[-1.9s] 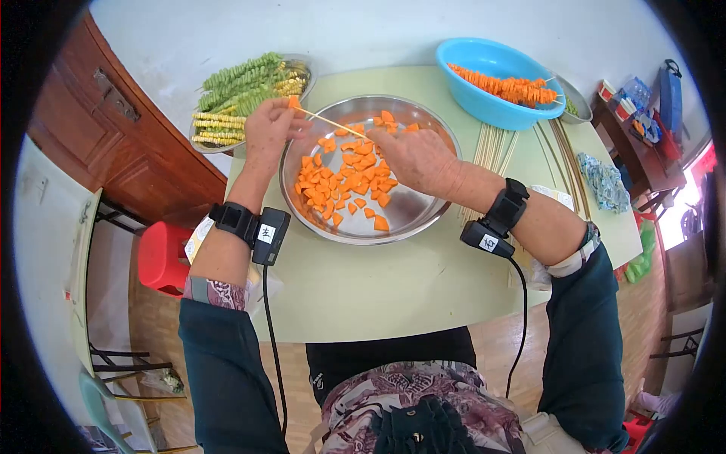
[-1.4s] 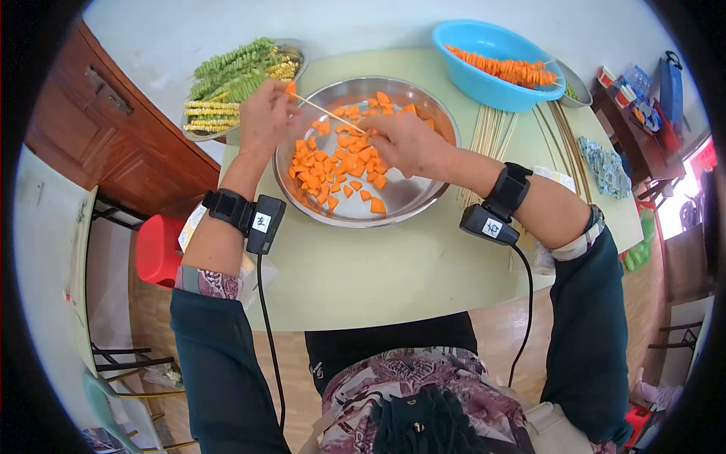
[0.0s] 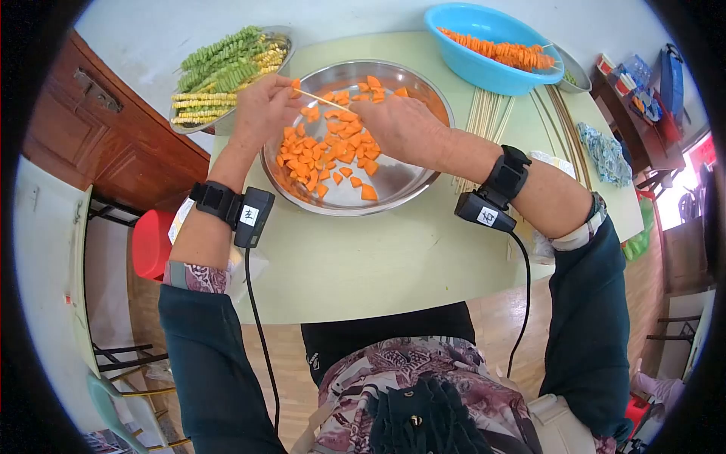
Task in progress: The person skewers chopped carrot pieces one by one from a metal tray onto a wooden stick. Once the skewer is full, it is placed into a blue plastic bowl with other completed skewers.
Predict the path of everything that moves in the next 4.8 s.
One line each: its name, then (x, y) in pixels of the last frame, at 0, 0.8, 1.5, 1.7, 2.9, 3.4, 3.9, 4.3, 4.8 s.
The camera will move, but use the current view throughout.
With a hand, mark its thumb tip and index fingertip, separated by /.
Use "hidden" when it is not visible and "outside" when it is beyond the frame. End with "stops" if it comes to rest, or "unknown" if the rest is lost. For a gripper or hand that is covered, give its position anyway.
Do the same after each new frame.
wooden skewer: (358, 115) (356, 119) (353, 109) (350, 111) (343, 78) (334, 72) (323, 74) (316, 62) (312, 56)
carrot piece: (295, 84) hidden hidden hidden (346, 80) (339, 78) (321, 68) (318, 63) (313, 55)
left hand: (289, 88)/(294, 84) (320, 106)/(322, 105) (340, 112)/(343, 106) (335, 114)/(337, 108) (327, 89)/(330, 82) (344, 94)/(346, 94) (316, 73)/(332, 76) (299, 60)/(339, 63) (299, 59)/(327, 55)
right hand: (382, 129)/(376, 120) (377, 129)/(374, 121) (362, 120)/(358, 101) (357, 123)/(348, 95) (351, 109)/(345, 127) (338, 110)/(338, 127) (334, 127)/(323, 121) (333, 128)/(313, 120) (345, 116)/(328, 102)

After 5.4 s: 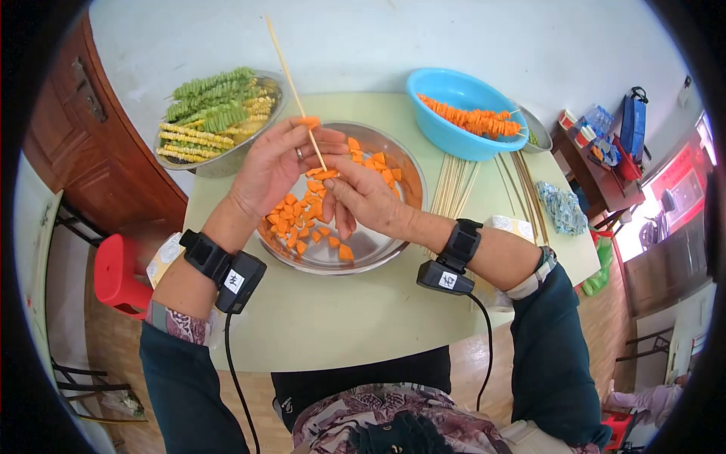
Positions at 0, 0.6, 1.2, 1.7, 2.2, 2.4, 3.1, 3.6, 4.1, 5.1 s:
wooden skewer: (305, 117) (294, 123) (304, 134) (302, 139) (309, 144) (313, 146) (296, 146) (320, 156) (337, 160) (326, 164)
carrot piece: (307, 121) (300, 132) (304, 128) (293, 124) (303, 130) (313, 142) (322, 167) hidden hidden hidden
left hand: (299, 124)/(322, 121) (289, 134)/(309, 134) (292, 120)/(310, 118) (279, 117)/(296, 115) (288, 121)/(310, 127) (300, 133)/(322, 139) (279, 119)/(294, 127) (314, 143)/(324, 154) (307, 188)/(323, 176) (279, 131)/(284, 131)
right hand: (330, 183)/(312, 166) (327, 190)/(307, 168) (329, 188)/(318, 168) (336, 177)/(333, 190) (333, 185)/(334, 191) (335, 183)/(336, 192) (336, 180)/(336, 195) (335, 181)/(331, 184) (344, 171)/(345, 175) (352, 186)/(330, 159)

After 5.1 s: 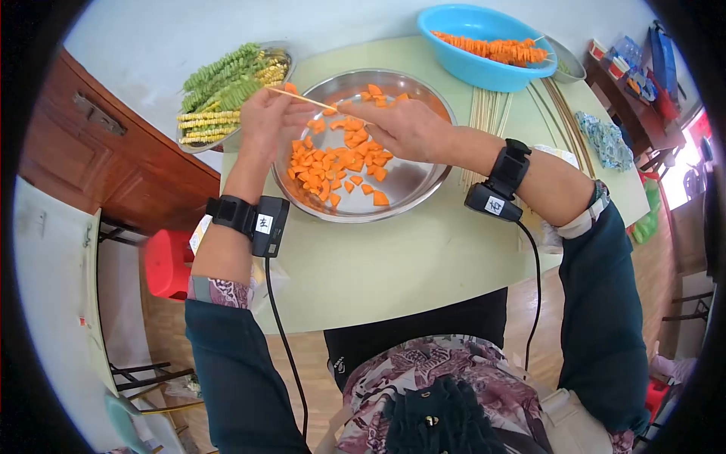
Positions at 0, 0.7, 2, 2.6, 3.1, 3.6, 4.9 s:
wooden skewer: (343, 111) (368, 116) (368, 124) (370, 124) (373, 128) (383, 119) (381, 126)
carrot piece: (289, 89) (293, 89) (293, 87) (298, 90) (304, 93) (307, 93) (360, 113)
left hand: (291, 91)/(296, 90) (293, 94)/(296, 90) (295, 90)/(295, 87) (298, 96)/(299, 90) (304, 99)/(305, 92) (305, 99)/(308, 94) (355, 124)/(362, 116)
right hand: (375, 129)/(346, 106) (400, 134)/(374, 113) (399, 145)/(373, 120) (401, 149)/(378, 125) (403, 147)/(375, 125) (399, 133)/(372, 121) (391, 141)/(378, 111)

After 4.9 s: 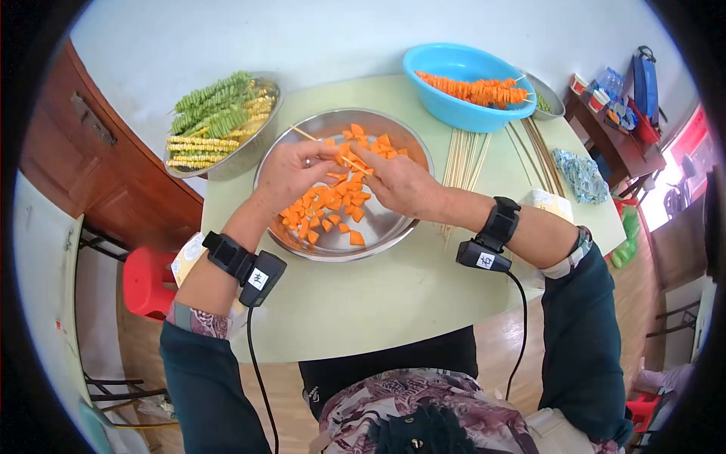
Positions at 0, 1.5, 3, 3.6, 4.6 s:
carrot piece: (341, 154) (362, 167) hidden hidden hidden
left hand: (336, 165)/(343, 157) (324, 160)/(325, 164) (333, 210)/(333, 204) (332, 215)/(325, 207) (274, 126)/(274, 119)
right hand: (370, 183)/(359, 152) (358, 175)/(354, 168) stops

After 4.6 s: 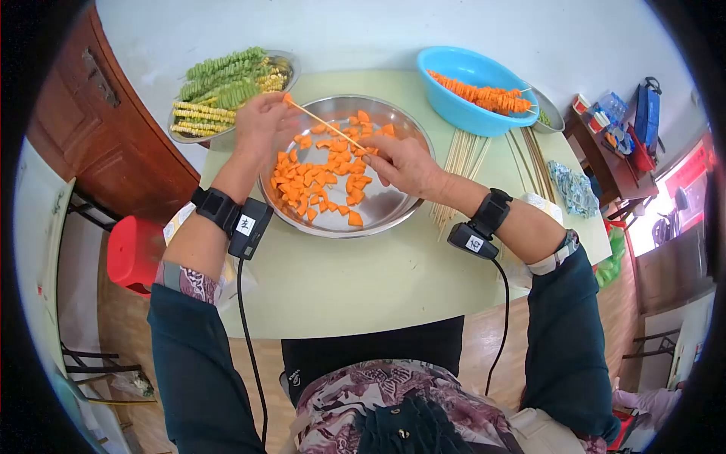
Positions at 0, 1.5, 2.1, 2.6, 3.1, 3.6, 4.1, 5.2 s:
carrot piece: (287, 100) (291, 98) (309, 110) (346, 135) (366, 148) (370, 146) hidden hidden
left hand: (287, 102)/(287, 96) (290, 102)/(292, 98) (307, 116)/(309, 111) (341, 142)/(343, 131) (356, 156)/(362, 146) (324, 110)/(328, 119) (321, 105)/(327, 118) (325, 104)/(332, 119)
right hand: (366, 160)/(363, 150) (370, 158)/(366, 148) (373, 156)/(361, 132) (368, 160)/(362, 137) (369, 162)/(361, 138) (364, 157)/(364, 128) (369, 139)/(363, 157) (359, 145)/(356, 161)

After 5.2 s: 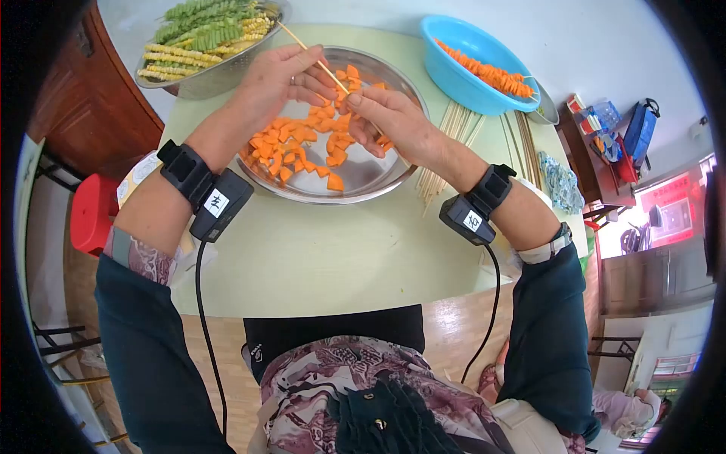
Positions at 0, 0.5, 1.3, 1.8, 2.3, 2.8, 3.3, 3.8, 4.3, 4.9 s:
wooden skewer: (339, 84) (338, 84) (339, 86) (334, 95) (352, 112) (323, 92) (366, 75) (370, 74) (379, 71) (380, 68)
carrot piece: hidden hidden hidden (361, 126) (383, 158) (358, 149) (380, 115) hidden hidden hidden
left hand: (320, 47)/(324, 66) (316, 48)/(319, 66) (301, 37)/(308, 56) (296, 38)/(301, 58) (329, 61)/(330, 81) (299, 44)/(301, 63) (312, 106)/(307, 106) (288, 134)/(294, 112) (287, 105)/(280, 100) (292, 88)/(301, 74)
right hand: (353, 99)/(345, 117) (354, 101)/(356, 121) (360, 105)/(359, 123) (358, 93)/(341, 115) (348, 108)/(342, 136) (344, 130)/(341, 151) (370, 90)/(354, 92) (370, 91)/(359, 86) (384, 87)/(379, 88) (375, 89)/(365, 96)

